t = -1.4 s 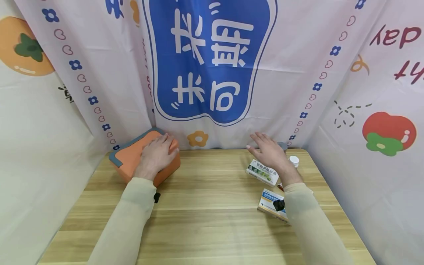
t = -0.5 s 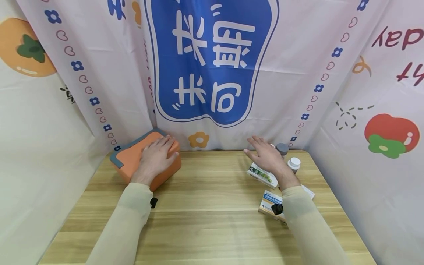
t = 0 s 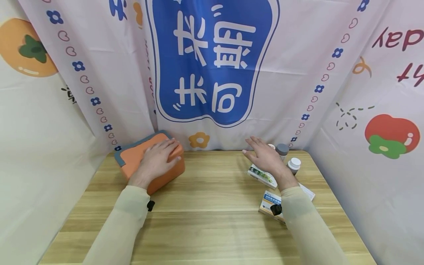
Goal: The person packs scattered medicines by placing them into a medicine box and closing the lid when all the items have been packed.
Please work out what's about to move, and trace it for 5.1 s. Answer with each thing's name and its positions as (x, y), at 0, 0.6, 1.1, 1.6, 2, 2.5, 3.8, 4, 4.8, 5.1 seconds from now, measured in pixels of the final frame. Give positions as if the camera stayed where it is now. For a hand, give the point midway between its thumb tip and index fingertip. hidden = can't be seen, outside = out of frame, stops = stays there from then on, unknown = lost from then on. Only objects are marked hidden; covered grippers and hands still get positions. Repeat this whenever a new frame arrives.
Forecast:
orange medicine box with hinged lid: (150, 162) (161, 163) (169, 164) (175, 163) (177, 164) (177, 163) (177, 163) (178, 163) (185, 163) (191, 164)
left hand: (174, 150) (181, 156) (188, 159) (195, 161) (195, 161) (188, 160) (150, 144) (146, 145) (154, 146) (160, 146)
right hand: (239, 145) (236, 146) (234, 147) (233, 148) (232, 149) (230, 150) (227, 152) unknown

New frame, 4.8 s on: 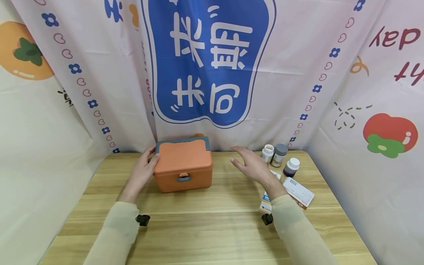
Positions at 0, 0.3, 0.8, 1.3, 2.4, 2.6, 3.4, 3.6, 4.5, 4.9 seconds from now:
orange medicine box with hinged lid: (184, 165) (189, 166) (196, 167) stops
left hand: (152, 148) (158, 148) (165, 149) (164, 154) (163, 158) (162, 158) (162, 155) (162, 153) (162, 147) (164, 146)
right hand: (225, 153) (224, 153) (223, 154) (222, 157) (219, 156) (219, 156) (218, 153) (218, 151) (218, 145) (219, 144)

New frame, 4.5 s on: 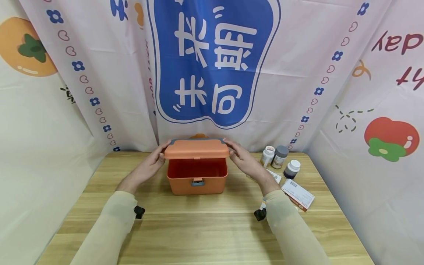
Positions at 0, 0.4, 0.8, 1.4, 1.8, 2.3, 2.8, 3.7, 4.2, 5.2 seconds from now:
left hand: (164, 146) (165, 146) (166, 145) (167, 143) (168, 142) (168, 142) (169, 143) (169, 138) stops
right hand: (219, 145) (221, 145) (223, 145) (225, 144) (226, 144) (227, 144) (227, 143) (227, 139) stops

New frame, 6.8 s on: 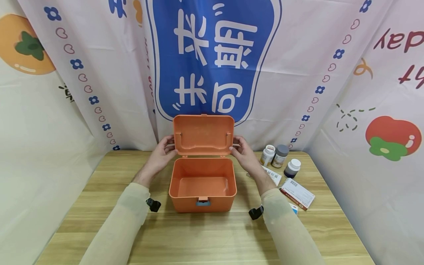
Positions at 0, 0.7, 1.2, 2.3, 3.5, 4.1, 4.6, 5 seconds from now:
orange medicine box with hinged lid: (203, 166) (203, 167) (204, 168) (203, 170) (203, 174) stops
left hand: (172, 142) (173, 144) (173, 145) (173, 146) (173, 150) (172, 152) (173, 153) (173, 156)
right hand: (224, 143) (224, 144) (225, 144) (223, 147) (223, 149) stops

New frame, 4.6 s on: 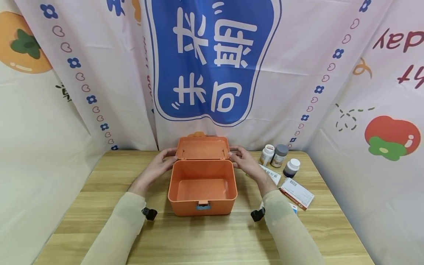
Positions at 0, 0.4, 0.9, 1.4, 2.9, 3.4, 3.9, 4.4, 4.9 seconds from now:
right hand: (223, 150) (224, 151) (226, 151) (229, 151) (248, 143) (258, 139) (269, 139) (279, 139) (289, 142)

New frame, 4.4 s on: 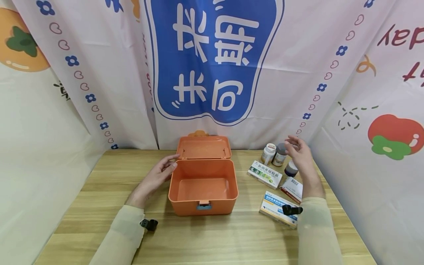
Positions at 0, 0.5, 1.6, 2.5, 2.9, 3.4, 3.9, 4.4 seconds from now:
dark medicine bottle with white cap: (291, 169) (291, 169) (291, 169) (292, 167) (292, 167) (292, 167) (293, 164) (294, 160)
right hand: (281, 138) (291, 141) (298, 149) (291, 156) (287, 160) (288, 162) (288, 160) (290, 155)

